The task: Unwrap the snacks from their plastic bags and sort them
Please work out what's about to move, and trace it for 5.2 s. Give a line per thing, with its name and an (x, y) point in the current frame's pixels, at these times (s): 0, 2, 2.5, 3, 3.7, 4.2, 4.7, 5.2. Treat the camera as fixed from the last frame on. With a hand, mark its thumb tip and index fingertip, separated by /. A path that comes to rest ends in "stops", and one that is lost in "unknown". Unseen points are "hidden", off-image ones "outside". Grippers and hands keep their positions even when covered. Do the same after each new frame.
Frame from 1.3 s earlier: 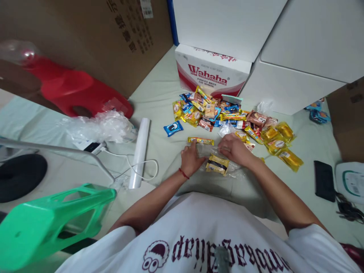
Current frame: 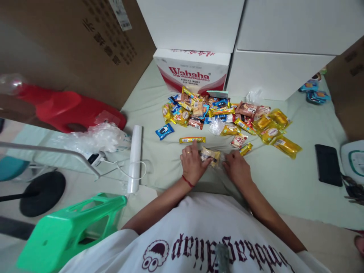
yellow and black snack packet: (209, 155) (309, 90) stops
clear plastic wrap sheet: hidden hidden hidden (270, 93) (213, 147) (203, 150) (199, 155) (223, 155)
left hand: (210, 157)/(197, 144) (178, 170)/(180, 168) (178, 169)/(181, 168) (178, 167)/(180, 166) (204, 146)/(204, 151) (197, 143)/(197, 149) (184, 142)/(184, 146) (197, 155)/(199, 149)
right hand: (225, 163)/(225, 160) (309, 93)/(305, 101) (274, 93)/(275, 100) (266, 90)/(269, 99) (219, 141)/(217, 142) (205, 153)/(207, 147) (215, 144)/(218, 146) (243, 149)/(244, 150)

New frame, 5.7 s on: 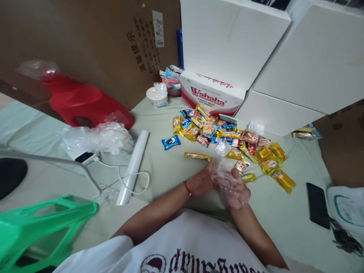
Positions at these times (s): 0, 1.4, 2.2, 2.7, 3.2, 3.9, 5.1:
clear plastic wrap sheet: (226, 178) (221, 169) (217, 185) (217, 186) (217, 186) (211, 193) (208, 177)
reddish-brown snack packet: (250, 137) (250, 137) (250, 137) (250, 137) (235, 153) (208, 180) (208, 180)
left hand: (215, 169)/(223, 162) (215, 170)/(212, 171) (196, 173)/(203, 172) (199, 192)/(205, 183) (204, 180)/(210, 171) (189, 188)/(196, 179) (183, 186)/(189, 182)
right hand: (237, 186)/(235, 186) (227, 175)/(225, 172) (232, 176)/(232, 187) (250, 169)/(248, 170) unknown

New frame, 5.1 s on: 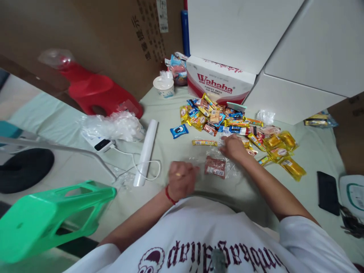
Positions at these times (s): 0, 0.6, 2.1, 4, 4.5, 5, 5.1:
clear plastic wrap sheet: (216, 163) (222, 166) (227, 169) hidden hidden hidden hidden
reddish-brown snack packet: (216, 166) (216, 166) (219, 170) hidden hidden (322, 117) (322, 117)
white paper bowl: (164, 86) (164, 86) (164, 86) (164, 86) (163, 84) (208, 128) (218, 143)
crumpled clear plastic wad: (166, 77) (166, 77) (166, 77) (166, 77) (166, 78) (218, 124) (227, 142)
left hand: (193, 170)/(198, 166) (205, 173)/(209, 155) (217, 160)/(219, 167) (182, 156)/(184, 154) (171, 93)/(170, 89) (205, 141)/(208, 140) (212, 155)/(214, 154)
right hand: (220, 148)/(222, 139) (222, 148)/(228, 155) (215, 185)/(209, 173) unknown

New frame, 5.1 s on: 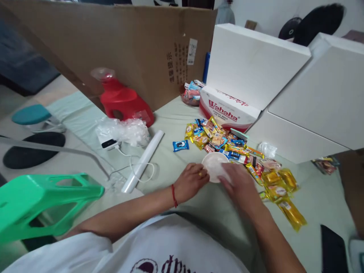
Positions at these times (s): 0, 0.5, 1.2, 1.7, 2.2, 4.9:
white paper bowl: (215, 166) (212, 173) (218, 170) (223, 192) (216, 186) hidden
crumpled clear plastic wad: (223, 168) (239, 155) (255, 141) (257, 144) hidden hidden
crumpled clear plastic wad: (223, 163) (223, 163) (223, 163) (223, 163) (253, 142) hidden
translucent red bowl: (192, 98) (192, 98) (192, 98) (192, 98) (192, 98) (180, 118)
bunch of pink, blue and brown snack packets: (194, 89) (194, 89) (194, 89) (194, 89) (194, 89) (183, 111)
left hand: (206, 178)/(208, 177) (201, 186)/(208, 181) (206, 182)/(210, 186) (210, 202)/(213, 208) (202, 195)/(209, 200) (180, 129)/(179, 129)
right hand: (223, 178)/(220, 167) (209, 176)/(209, 168) (255, 145)/(260, 134) (230, 177)/(223, 173) (256, 148)/(255, 142) (246, 208)/(245, 204)

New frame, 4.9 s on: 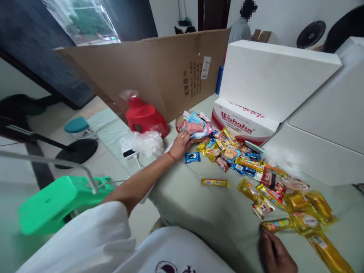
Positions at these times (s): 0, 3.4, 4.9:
translucent red bowl: (192, 130) outside outside
bunch of pink, blue and brown snack packets: (195, 124) (236, 159) (236, 159)
clear plastic wrap sheet: hidden (253, 238) (225, 226)
left hand: (192, 141)/(191, 141) (239, 261)/(236, 252) (219, 218)/(220, 219)
right hand: (263, 237)/(262, 231) (255, 254)/(258, 248) (247, 237)/(244, 226)

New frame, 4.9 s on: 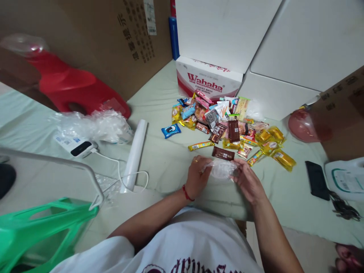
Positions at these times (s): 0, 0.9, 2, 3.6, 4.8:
clear plastic wrap sheet: (221, 168) (219, 170) (212, 174) (220, 187) (221, 183)
dark brown snack packet: (223, 153) (223, 153) (223, 153) (222, 154) (235, 130)
left hand: (214, 165)/(215, 167) (203, 153)/(197, 154) (202, 169)/(197, 170) (207, 197)/(212, 189) (209, 179)/(213, 167)
right hand: (239, 166)/(235, 163) (240, 168)/(241, 173) (219, 185)/(220, 177) (229, 154)/(223, 150) (232, 138)/(239, 135)

